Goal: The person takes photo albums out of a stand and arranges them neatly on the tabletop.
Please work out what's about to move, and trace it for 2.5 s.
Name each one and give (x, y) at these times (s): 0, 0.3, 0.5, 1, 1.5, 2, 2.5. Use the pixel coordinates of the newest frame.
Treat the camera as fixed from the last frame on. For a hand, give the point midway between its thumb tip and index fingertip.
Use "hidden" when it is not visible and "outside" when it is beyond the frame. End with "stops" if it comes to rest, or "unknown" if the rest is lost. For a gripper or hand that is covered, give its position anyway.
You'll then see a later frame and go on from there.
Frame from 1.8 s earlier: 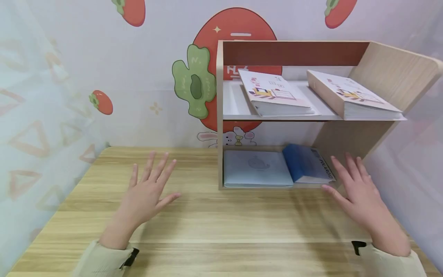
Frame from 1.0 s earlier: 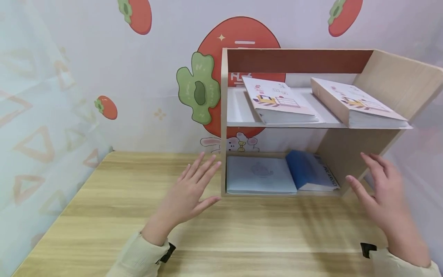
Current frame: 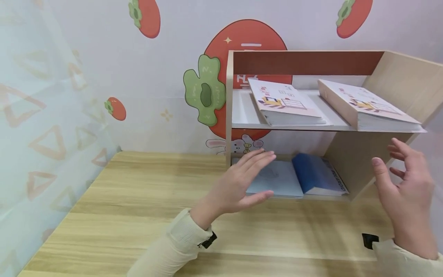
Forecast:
left hand: (275, 177) (296, 167) (308, 159) (335, 147) (355, 135) (369, 126) (367, 124)
right hand: (387, 148) (394, 143) (402, 139) (414, 130) (415, 128) (410, 125) (411, 128)

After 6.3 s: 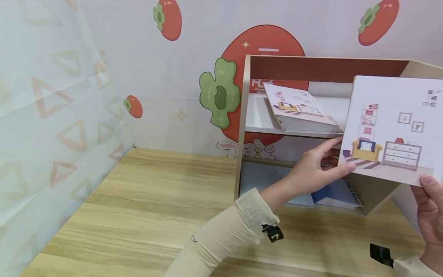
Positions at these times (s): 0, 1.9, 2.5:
white illustrated photo album: (393, 129) (370, 129) (350, 127)
left hand: (351, 154) (316, 160) (293, 160)

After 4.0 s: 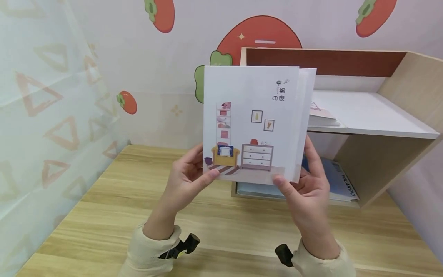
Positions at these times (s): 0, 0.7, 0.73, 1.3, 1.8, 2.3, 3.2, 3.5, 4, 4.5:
white illustrated photo album: hidden (252, 123) (252, 123) (231, 128) (219, 132) (204, 141) (183, 153) (179, 157) (171, 167) (163, 174)

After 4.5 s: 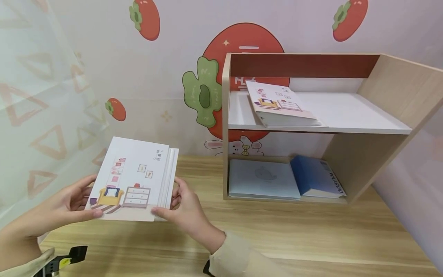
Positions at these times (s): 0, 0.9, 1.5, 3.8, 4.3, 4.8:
white illustrated photo album: (133, 180) (135, 192) (137, 197) (135, 214) stops
right hand: (158, 195) (158, 206) (161, 209) (154, 227) (152, 227) (153, 232)

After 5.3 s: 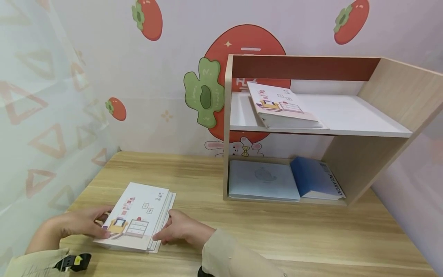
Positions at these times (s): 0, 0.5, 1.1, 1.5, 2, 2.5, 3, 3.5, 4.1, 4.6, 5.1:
left hand: (112, 223) (114, 214) (114, 200) (129, 191) (151, 179) (169, 171) (189, 161) (216, 155) (234, 143) (247, 133) (256, 123)
right hand: (156, 232) (164, 227) (175, 221) (184, 208) (197, 194) (215, 179) (242, 163) (262, 152) (301, 133) (319, 126) (319, 125)

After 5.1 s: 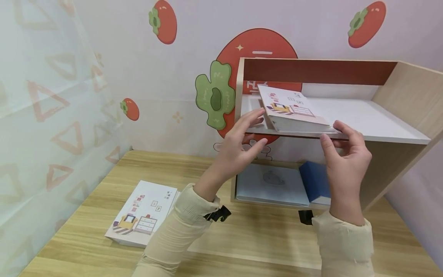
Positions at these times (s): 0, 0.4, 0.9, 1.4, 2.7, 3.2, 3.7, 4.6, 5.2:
left hand: (266, 125) (268, 124) (268, 123) (267, 130) (269, 130) (269, 132) (267, 134) (266, 138) (265, 140)
right hand: (331, 128) (327, 128) (328, 132) (331, 137) (329, 138) (328, 144) (326, 148) (329, 143) (333, 143)

